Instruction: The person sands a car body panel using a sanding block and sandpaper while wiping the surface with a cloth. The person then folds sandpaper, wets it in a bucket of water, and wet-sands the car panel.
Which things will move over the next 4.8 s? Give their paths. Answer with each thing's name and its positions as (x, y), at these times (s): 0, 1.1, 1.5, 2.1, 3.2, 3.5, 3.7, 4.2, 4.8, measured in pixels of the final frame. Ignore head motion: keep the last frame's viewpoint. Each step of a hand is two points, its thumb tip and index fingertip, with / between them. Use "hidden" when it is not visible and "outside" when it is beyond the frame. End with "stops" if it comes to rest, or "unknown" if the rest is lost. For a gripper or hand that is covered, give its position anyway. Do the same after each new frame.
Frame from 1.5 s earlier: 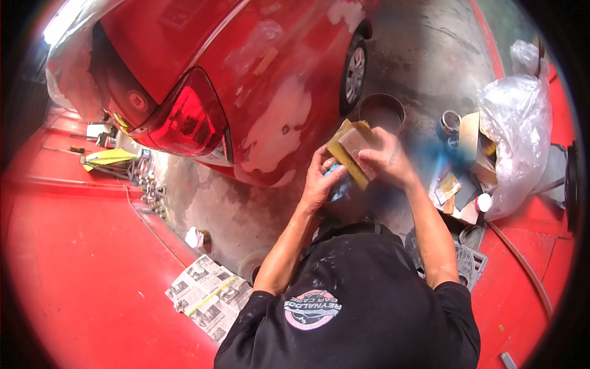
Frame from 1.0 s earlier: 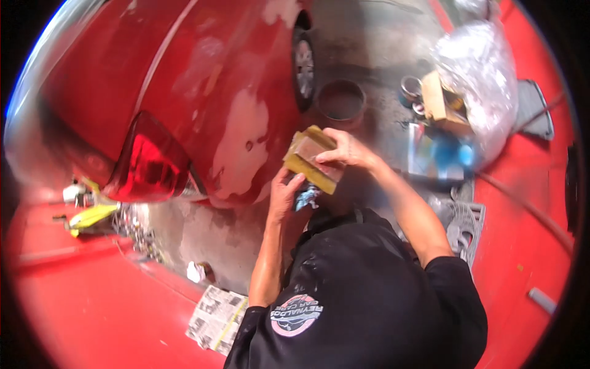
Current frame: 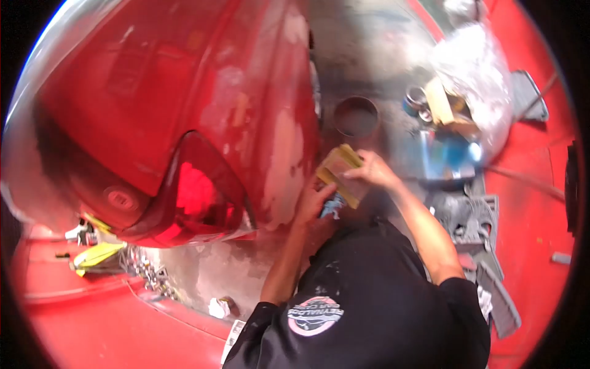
stack of worn yellow sandpaper: (343, 174) (351, 148) (351, 147) (342, 159) (368, 108) (359, 108) (358, 112) (354, 117) (353, 119)
blue cloth: (332, 206) (348, 171) (359, 164) (348, 179) (365, 118) (361, 113) (358, 115) (357, 125) (355, 127)
left hand: (334, 183)/(329, 166) (341, 149)/(343, 149) (349, 143)/(346, 145) (338, 157)/(330, 155) (359, 110)/(357, 109) (357, 107)/(356, 107) (354, 111)/(354, 111) (356, 115)/(355, 120) (351, 119)/(350, 122)
right hand: (346, 178)/(351, 160) (360, 141)/(351, 128) (365, 145)/(353, 135) (350, 157)/(338, 145) (369, 96)/(364, 101) (361, 104)/(357, 104) (364, 114)/(359, 112) (357, 108)/(356, 112) (358, 112)/(356, 107)

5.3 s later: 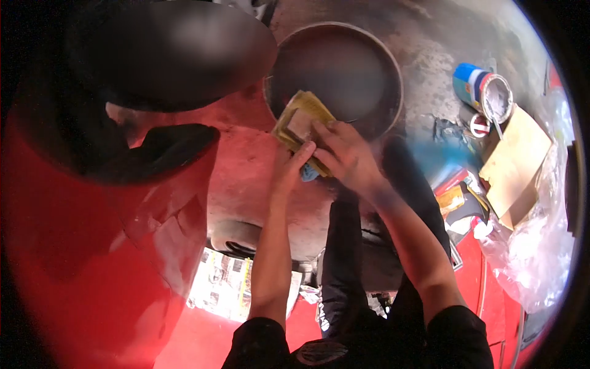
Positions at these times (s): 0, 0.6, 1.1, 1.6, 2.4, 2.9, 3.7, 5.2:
stack of worn yellow sandpaper: (305, 127) (315, 127) (355, 109) (445, 141) (447, 205) (446, 205) hidden hidden
blue cloth: (309, 173) (320, 169) (319, 140) hidden hidden (349, 121) (415, 204) hidden
gray sandpaper sheet with yellow backing: (468, 209) (468, 209) (468, 209) (468, 209) (468, 209) (463, 206) (482, 271) outside
left hand: (311, 143)/(309, 125) (311, 136)/(305, 119) (298, 95)/(304, 94) (327, 107)/(329, 98) (335, 115)/(337, 100) (339, 123)/(341, 105) (419, 244)/(417, 220) outside
right hand: (318, 153)/(320, 123) (338, 149)/(352, 120) (362, 123)/(371, 112) (452, 162)/(458, 142) (444, 216)/(447, 210) (484, 214)/(480, 211) (499, 295)/(498, 292) outside

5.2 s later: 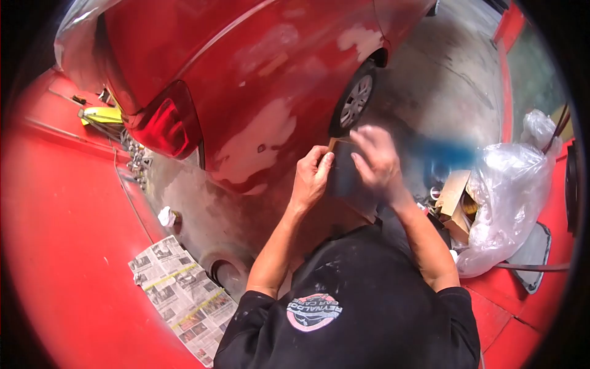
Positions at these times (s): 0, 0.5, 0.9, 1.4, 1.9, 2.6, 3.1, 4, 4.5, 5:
gray sandpaper sheet with yellow backing: (345, 168) (344, 177) (338, 180) (335, 181) (330, 176) (323, 165) (322, 168) (332, 179) (329, 181) (327, 187)
left hand: (329, 153)/(329, 153) (328, 172)/(327, 163) (320, 170)/(322, 166) (318, 171)/(318, 167) (321, 165)/(322, 164) (321, 160)/(309, 141) (320, 161)/(305, 140) (325, 167)/(329, 155) (319, 176)/(322, 156) (312, 177)/(314, 169)
right hand: (358, 155)/(358, 134) (356, 146)/(357, 145) (350, 145)/(351, 148) (346, 146)/(347, 149) (340, 155)/(348, 143) (331, 168)/(330, 154) (329, 169)/(327, 153) (326, 150)/(336, 139) (329, 154)/(332, 138) (335, 157)/(336, 155)

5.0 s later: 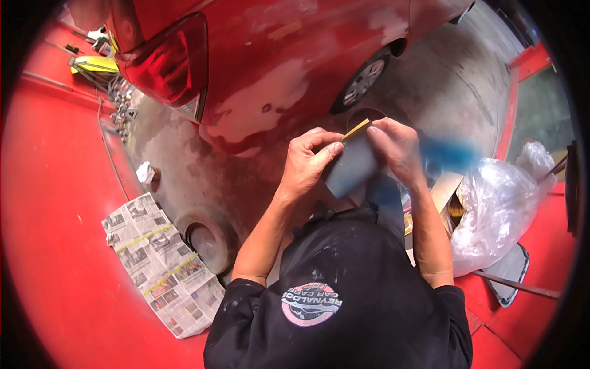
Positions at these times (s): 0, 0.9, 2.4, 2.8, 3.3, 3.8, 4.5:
gray sandpaper sheet with yellow backing: (351, 161) (352, 169) (344, 136) (340, 131) (331, 130) (335, 153) (332, 143)
left hand: (341, 147)/(343, 139) (341, 157)/(343, 150) (320, 135)/(318, 129) (317, 134)/(314, 128) (308, 136)/(306, 131) (316, 146)/(317, 148) (330, 157)/(327, 151)
right hand: (371, 130)/(370, 129) (368, 136)/(367, 131) (373, 127)/(368, 137) (364, 140)/(364, 151) (356, 146)/(354, 152) (354, 139)/(355, 145) (343, 139)/(347, 122)

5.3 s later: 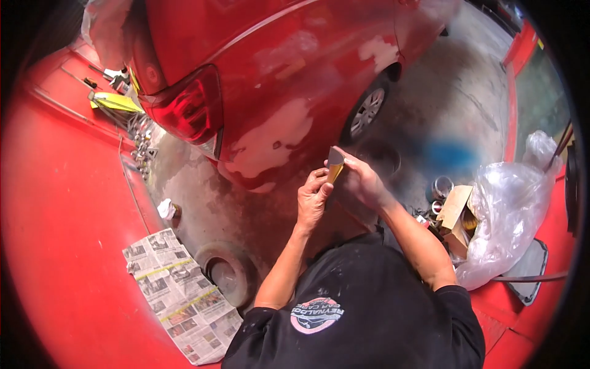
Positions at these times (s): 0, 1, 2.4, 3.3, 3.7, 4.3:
gray sandpaper sheet with yellow backing: (335, 166) (337, 188) (334, 202) (333, 175) (364, 135) (329, 151)
left hand: (332, 186)/(335, 175) (323, 176)/(323, 169) (327, 189)/(326, 188) (303, 185)/(308, 173) (274, 168)/(278, 163) (307, 157)/(315, 149)
right hand: (349, 160)/(332, 152) (356, 173)/(348, 160) (332, 184)/(332, 182) (351, 169)/(343, 163) (375, 134)/(370, 128) (343, 157)/(340, 155)

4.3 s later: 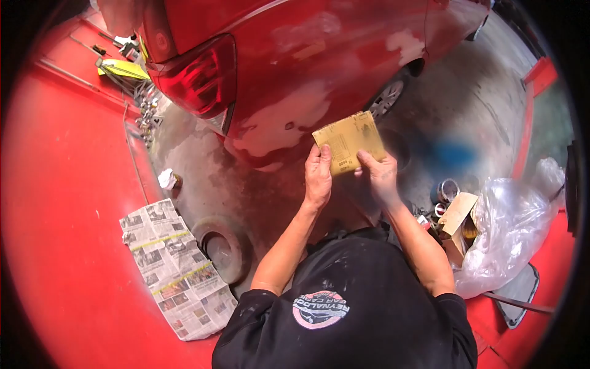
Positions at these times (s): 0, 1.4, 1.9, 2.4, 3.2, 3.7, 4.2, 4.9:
blue cloth: hidden hidden hidden hidden hidden (397, 149) (409, 108) (400, 29)
gray sandpaper sheet with yellow backing: (349, 143) (394, 149) (402, 142) (398, 149) (398, 161) (408, 159) (415, 135) (423, 87)
left hand: (325, 146)/(335, 139) (381, 145)/(383, 139) (395, 145)/(395, 141) (393, 146)/(392, 145) (383, 165)/(379, 162) (396, 152)/(394, 151) (414, 109)/(408, 108) (394, 31)/(395, 30)
right hand: (362, 151)/(359, 149) (408, 164)/(404, 149) (412, 144)/(415, 138) (409, 150)/(406, 139) (401, 165)/(400, 161) (410, 157)/(411, 154) (415, 115)/(414, 111) (427, 92)/(425, 86)

